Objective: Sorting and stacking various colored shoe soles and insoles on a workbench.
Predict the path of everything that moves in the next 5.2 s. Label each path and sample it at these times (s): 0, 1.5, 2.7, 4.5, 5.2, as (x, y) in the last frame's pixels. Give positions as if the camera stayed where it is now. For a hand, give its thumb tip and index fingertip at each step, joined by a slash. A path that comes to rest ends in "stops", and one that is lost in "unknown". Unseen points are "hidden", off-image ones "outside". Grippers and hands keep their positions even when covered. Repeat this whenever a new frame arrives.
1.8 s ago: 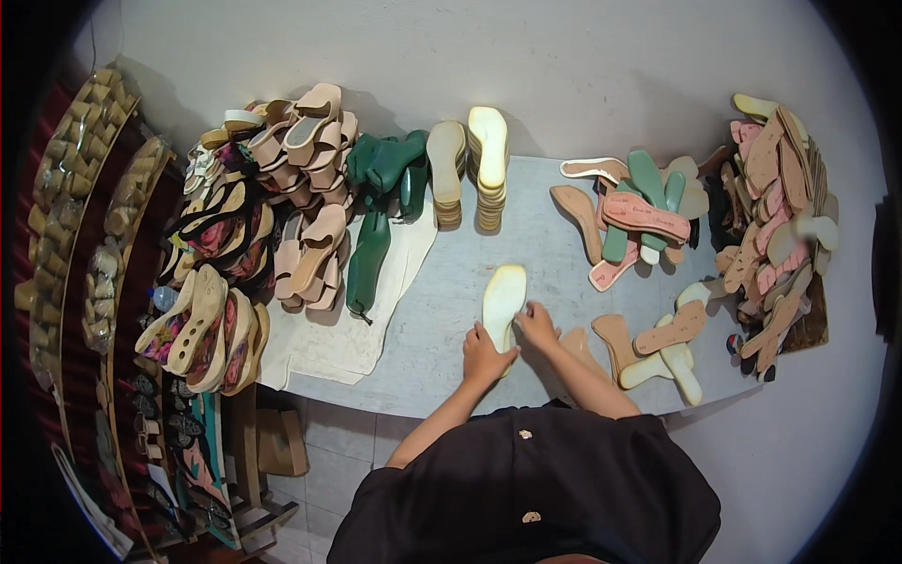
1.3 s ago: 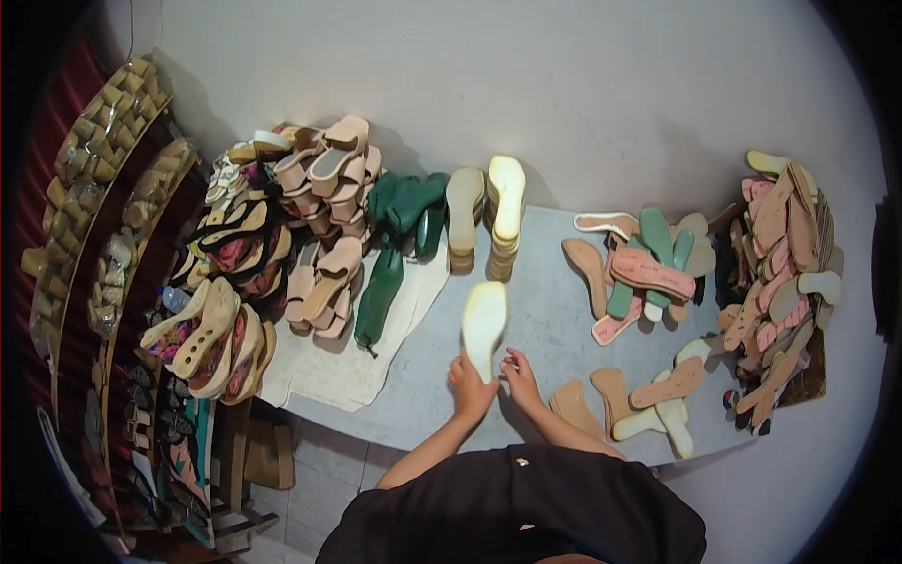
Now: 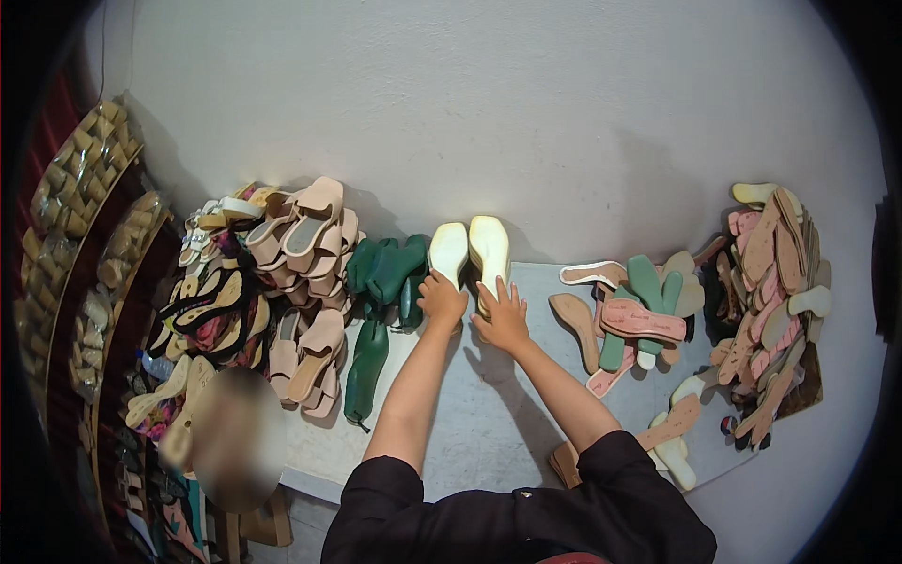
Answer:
cream shoe sole: (675, 460) (664, 450) (509, 388) (488, 378) (448, 321)
left hand: (466, 296)/(428, 271) (628, 445)/(636, 420) (459, 442)/(458, 434) (472, 416)/(471, 411) (435, 321)/(441, 317)
right hand: (477, 318)/(481, 286) (653, 471)/(670, 455) (510, 424)/(526, 398) (490, 418)/(501, 393) (485, 385)/(477, 387)

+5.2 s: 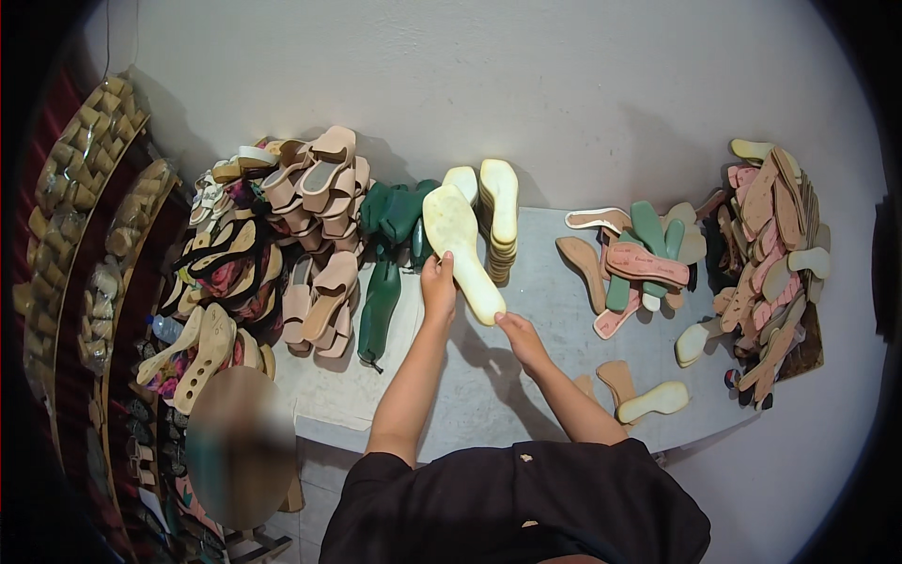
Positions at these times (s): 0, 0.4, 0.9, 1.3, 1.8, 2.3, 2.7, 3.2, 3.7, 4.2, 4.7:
cream shoe sole: (462, 254) (458, 236) (460, 208) (463, 206) (460, 198) stops
cream shoe sole: (654, 402) (654, 402) (654, 402) (654, 402) (654, 402) (654, 402) (654, 402) (654, 402) (659, 400) (647, 373) (567, 370)
left hand: (449, 253)/(456, 251) (444, 234)/(450, 231) (452, 195)/(453, 204) (457, 196)/(443, 200) (475, 226)/(438, 188) (480, 222)/(444, 189) (475, 247)/(461, 232) (588, 360)/(587, 351) (642, 416)/(643, 387) (626, 393)/(624, 365) (563, 395)/(537, 375)
right hand: (498, 316)/(490, 321) (470, 311)/(499, 277) (492, 277)/(514, 246) (503, 258)/(524, 234) (488, 252)/(510, 220) (487, 251)/(508, 220) (534, 307)/(561, 273) (637, 381)/(655, 365) (662, 426)/(676, 408) (685, 366)/(688, 337) (682, 360)/(692, 337)

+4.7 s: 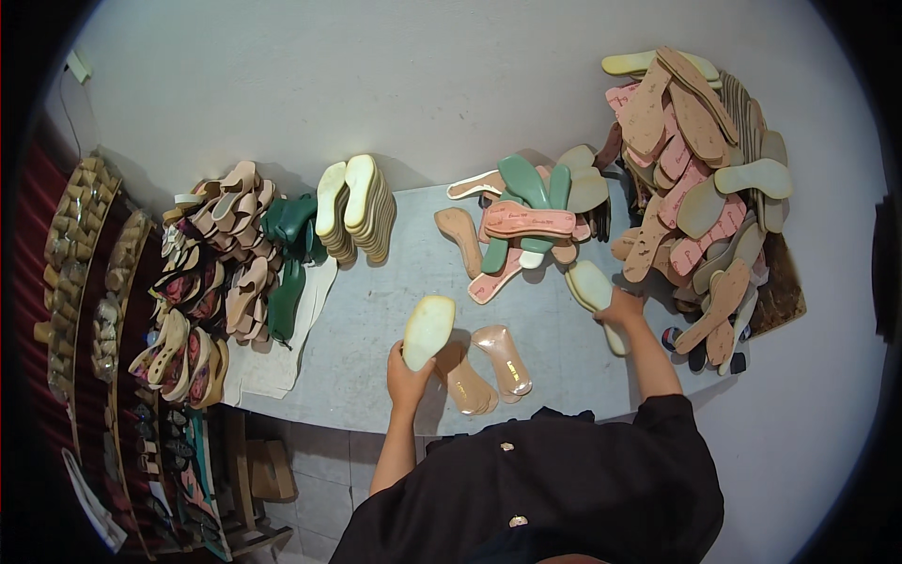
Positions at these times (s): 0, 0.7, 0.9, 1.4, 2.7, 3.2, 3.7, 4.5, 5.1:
cream shoe sole: (426, 336) (345, 333) (322, 303) (320, 225) (331, 192) stops
small bunch of cream soles: (598, 299) (498, 313) (419, 312) (392, 297) (392, 298) (390, 306) (395, 297) (359, 174) (363, 175)
left hand: (432, 362)/(404, 342) (357, 354)/(338, 345) (332, 320)/(316, 312) (328, 232)/(305, 216) (349, 228)/(324, 206) (351, 229)/(342, 211) stops
right hand: (602, 321)/(616, 293) (503, 345)/(526, 331) (425, 339)/(452, 321) (400, 324)/(423, 301) (399, 328)/(420, 308) (399, 358)/(412, 330) (415, 350)/(428, 323) (362, 211)/(381, 187) (366, 211)/(383, 189)

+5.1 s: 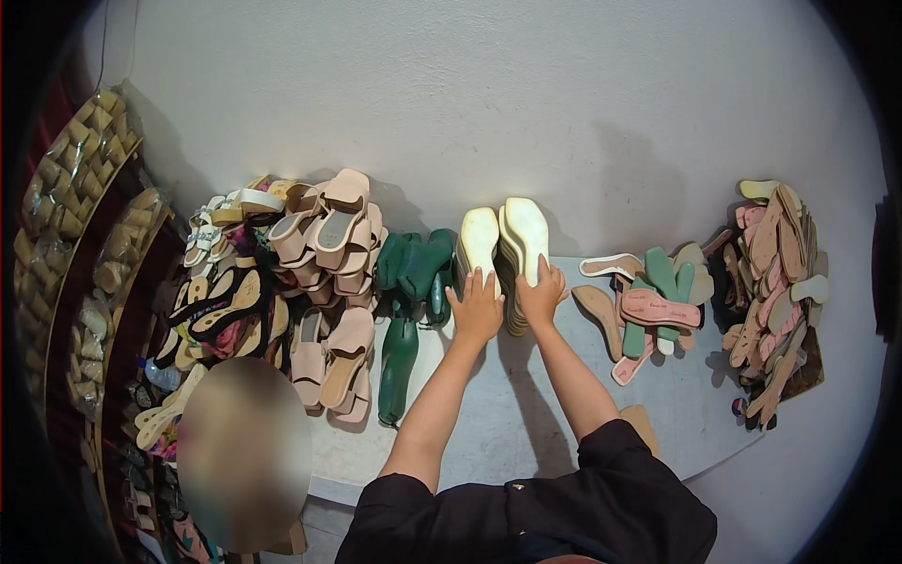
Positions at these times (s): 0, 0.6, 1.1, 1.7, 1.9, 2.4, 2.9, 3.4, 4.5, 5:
bunch of pink and tan insoles: (661, 310) (661, 310) (661, 310) (661, 310) (661, 310) (661, 310) (661, 310) (655, 311) (649, 351) (646, 356)
mint green insole: (661, 274) (661, 274) (661, 274) (661, 274) (661, 274) (661, 274) (661, 274) (661, 274) (661, 274) (643, 293)
mint green insole: (685, 282) (685, 282) (685, 282) (685, 282) (685, 282) (685, 282) (685, 282) (685, 282) (685, 282) (661, 304)
left hand: (501, 299)/(489, 274) (502, 298)/(490, 273) (514, 331)/(499, 301) (569, 424)/(567, 402) (602, 420)/(601, 400) (673, 423)/(672, 414) (666, 408)/(665, 393) (654, 381)/(653, 363) (660, 351)/(659, 335) (652, 359)/(649, 343)
right hand: (521, 280)/(541, 258) (518, 286)/(541, 260) (583, 381)/(603, 363) (610, 451)/(618, 438) (640, 443)/(646, 430) (700, 436)/(706, 426) (723, 383)/(731, 370) (668, 324)/(681, 305) (683, 289)/(692, 287) (686, 289)/(687, 280)

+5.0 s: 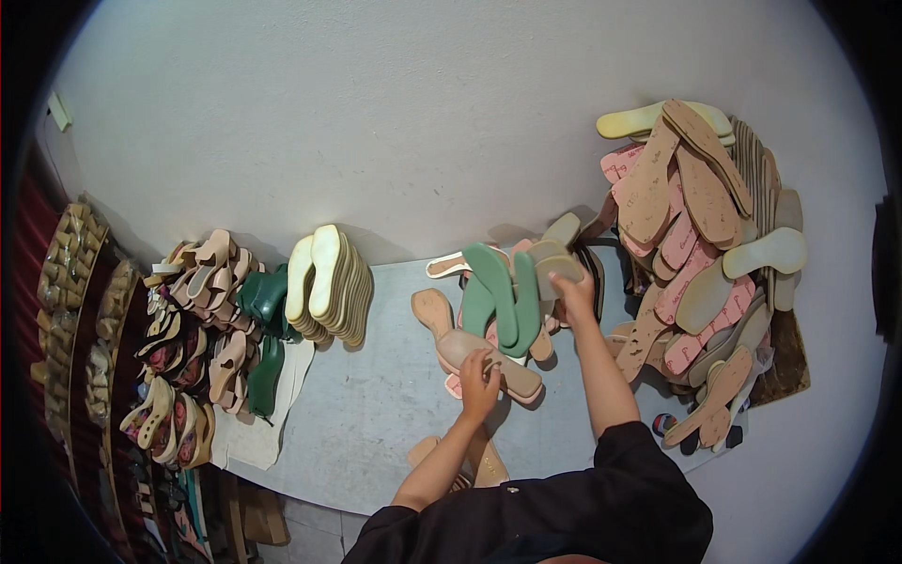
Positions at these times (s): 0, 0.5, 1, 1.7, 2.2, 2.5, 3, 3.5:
bunch of grey-beige soles: (557, 274) (514, 360) (485, 322) (440, 332) (444, 398) (414, 426) (353, 441) (346, 437)
bunch of grey-beige soles: (558, 233) (558, 233) (558, 241) (556, 248) (526, 321) (486, 374) (383, 425) (392, 428)
mint green insole: (495, 289) (440, 336) stops
mint green insole: (526, 299) (491, 298) stops
left hand: (496, 370)/(489, 351) (514, 353)/(471, 314) (489, 335)/(468, 311) (420, 335)/(416, 327) (419, 374)/(419, 366) (390, 402)/(391, 392) (344, 416)/(344, 411) (350, 436)/(346, 425)
right hand: (552, 278)/(558, 265) (521, 371)/(524, 355) (533, 262)/(543, 241) (555, 270)/(583, 250) (535, 361)/(544, 328) (467, 432)/(501, 386) (378, 464)/(397, 426) (384, 463)/(402, 432)

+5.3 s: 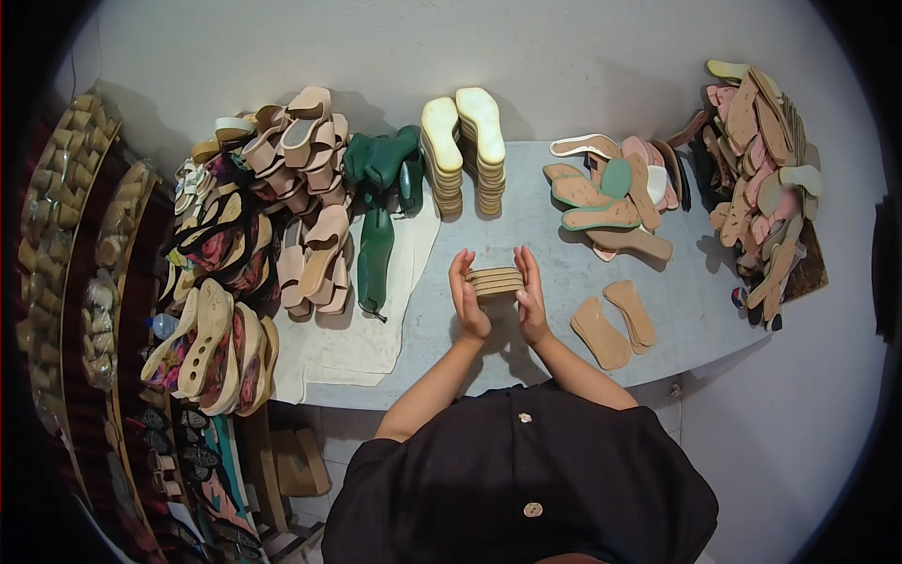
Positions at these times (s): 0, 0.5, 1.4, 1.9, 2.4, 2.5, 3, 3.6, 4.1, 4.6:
bunch of grey-beige soles: (496, 286) (499, 279) (489, 184) (481, 120) stops
bunch of grey-beige soles: (495, 275) (498, 266) (489, 173) (486, 111) stops
left hand: (471, 289)/(462, 252) (476, 290)/(483, 262) (449, 141)/(453, 139) (467, 147)/(460, 136) (468, 142)/(462, 135) (462, 138)/(457, 130) (468, 136)/(483, 135) (449, 157)/(441, 144) (433, 278)/(423, 265) (492, 301)/(481, 285)
right hand: (519, 294)/(526, 250) (530, 278)/(518, 254) (500, 230)/(514, 216) (503, 126)/(514, 144) (497, 131)/(509, 148) (500, 129)/(509, 145) (513, 123)/(489, 129) (527, 141)/(521, 134) (600, 260)/(603, 249) (634, 318)/(637, 307)

